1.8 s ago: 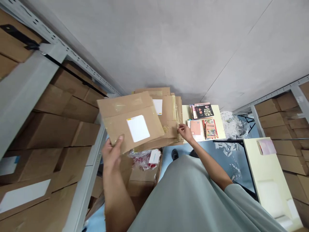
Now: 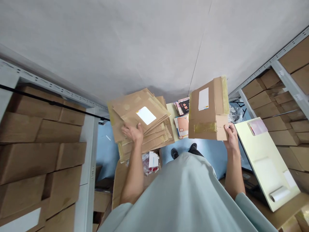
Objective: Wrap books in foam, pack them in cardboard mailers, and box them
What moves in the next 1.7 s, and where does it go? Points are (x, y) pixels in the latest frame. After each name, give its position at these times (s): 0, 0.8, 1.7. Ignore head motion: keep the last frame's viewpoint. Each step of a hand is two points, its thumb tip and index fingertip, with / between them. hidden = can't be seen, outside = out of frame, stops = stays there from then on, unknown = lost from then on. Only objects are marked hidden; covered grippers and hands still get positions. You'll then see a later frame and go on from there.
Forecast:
flat cardboard mailer with white label: (139, 112) (132, 112) (131, 110)
flat cardboard mailer with yellow tape and label: (209, 110) (198, 110) (186, 114)
right hand: (225, 126)/(227, 128) (217, 127)/(220, 128) (207, 129)/(211, 130)

